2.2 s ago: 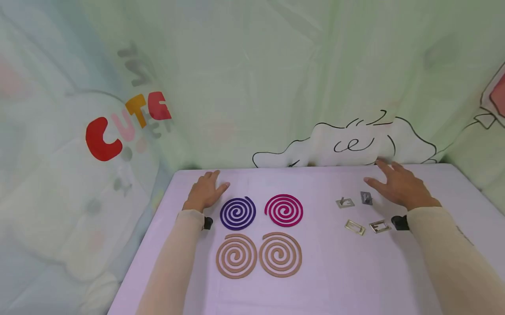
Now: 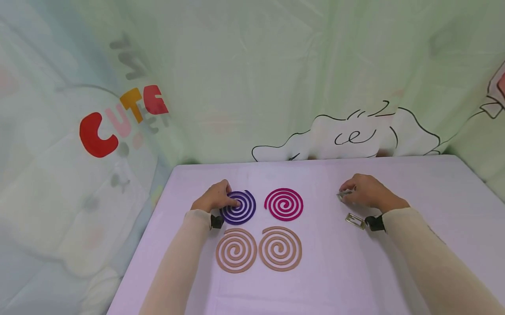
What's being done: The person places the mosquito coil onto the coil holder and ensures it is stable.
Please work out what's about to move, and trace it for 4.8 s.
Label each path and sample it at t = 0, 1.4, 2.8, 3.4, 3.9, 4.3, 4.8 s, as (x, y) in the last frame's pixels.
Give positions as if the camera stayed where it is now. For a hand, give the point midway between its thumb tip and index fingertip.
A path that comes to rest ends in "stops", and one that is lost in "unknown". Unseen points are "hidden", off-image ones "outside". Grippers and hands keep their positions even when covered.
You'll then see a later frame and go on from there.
left hand: (246, 199) (244, 195) (287, 199) (287, 199) (289, 196) (290, 199) (288, 195)

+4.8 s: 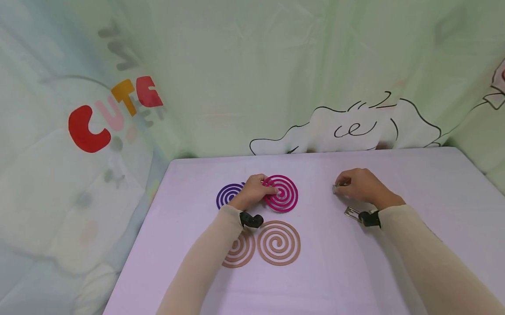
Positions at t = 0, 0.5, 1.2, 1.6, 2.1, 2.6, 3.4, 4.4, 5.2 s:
magenta mosquito coil: (279, 193) (281, 191) (286, 186) (291, 183) (295, 182) (300, 182) (305, 186) stops
silver metal coil holder: (338, 187) (335, 188) (330, 187) (326, 187) (320, 186) hidden hidden hidden hidden
left hand: (287, 189) (288, 187) (293, 184) (299, 180) (303, 179) (306, 179) (310, 182) (313, 184) (313, 186)
right hand: (347, 189) (344, 190) (338, 187) (334, 188) (329, 188) (326, 190) (323, 192) (324, 197) (326, 198)

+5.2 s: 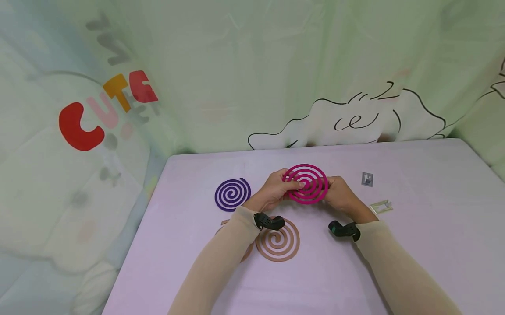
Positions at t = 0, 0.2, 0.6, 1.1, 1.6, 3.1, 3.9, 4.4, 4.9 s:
right hand: (325, 193) (325, 192) (325, 187) (326, 177) (321, 186) (326, 182) stops

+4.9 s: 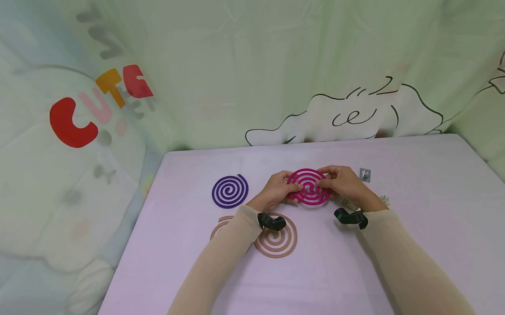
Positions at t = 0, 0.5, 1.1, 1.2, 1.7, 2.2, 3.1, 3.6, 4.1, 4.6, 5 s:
left hand: (313, 182) (314, 180) (314, 179) (314, 179) (315, 180) (313, 177) (312, 177) (311, 176) (309, 176) (305, 174) (301, 172)
right hand: (326, 177) (327, 175) (329, 174) (328, 175) (324, 176) (322, 172) (322, 173) (323, 172) (325, 168) (326, 166) (328, 163)

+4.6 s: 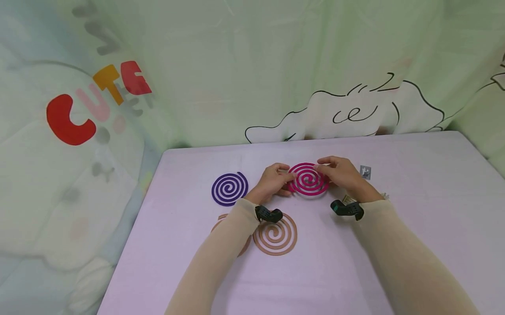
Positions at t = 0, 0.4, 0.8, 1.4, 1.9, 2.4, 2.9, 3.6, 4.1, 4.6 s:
left hand: (305, 171) (301, 169) (296, 165) (285, 160) (277, 164) (284, 190) (290, 206) (286, 217) (286, 217) (282, 216)
right hand: (326, 164) (328, 160) (334, 153) (349, 146) (364, 149) (366, 166) (371, 180) (366, 192) (366, 196) (365, 202)

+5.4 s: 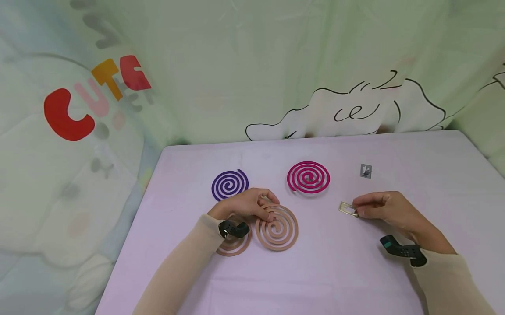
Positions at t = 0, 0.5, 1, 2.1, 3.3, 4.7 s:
tan mosquito coil: (277, 227) (279, 225) (281, 221) (287, 217) (308, 214) (312, 217)
pale gold metal coil holder: (348, 210) (344, 213) (342, 211) (333, 206) (319, 212) (313, 220)
left hand: (287, 212) (289, 211) (291, 209) (296, 206) (315, 204) (319, 206)
right hand: (364, 207) (360, 212) (357, 212) (349, 209) (335, 211) (328, 216)

